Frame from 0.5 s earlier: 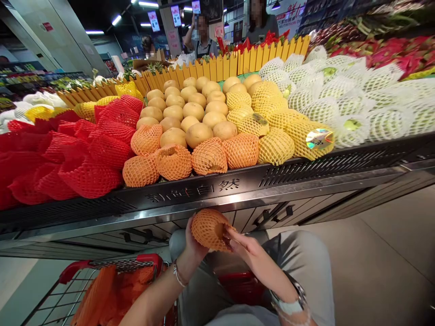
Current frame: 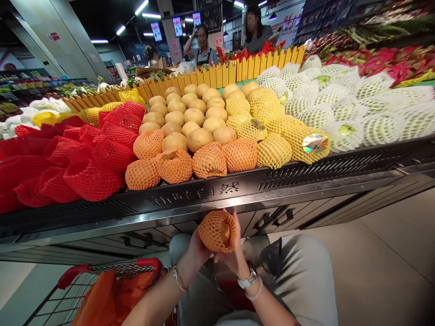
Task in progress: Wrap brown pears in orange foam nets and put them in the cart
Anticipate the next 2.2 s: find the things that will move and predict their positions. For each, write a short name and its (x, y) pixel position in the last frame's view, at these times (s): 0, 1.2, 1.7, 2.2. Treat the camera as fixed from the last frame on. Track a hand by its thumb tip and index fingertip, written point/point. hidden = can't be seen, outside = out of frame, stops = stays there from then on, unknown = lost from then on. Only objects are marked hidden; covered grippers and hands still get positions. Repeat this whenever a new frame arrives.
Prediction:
brown pear in orange foam net: (217, 231) (227, 229) (218, 226) (229, 228)
right hand: (214, 257)/(233, 213) (245, 217)/(232, 213) (241, 222)/(230, 210) (251, 223)/(239, 211)

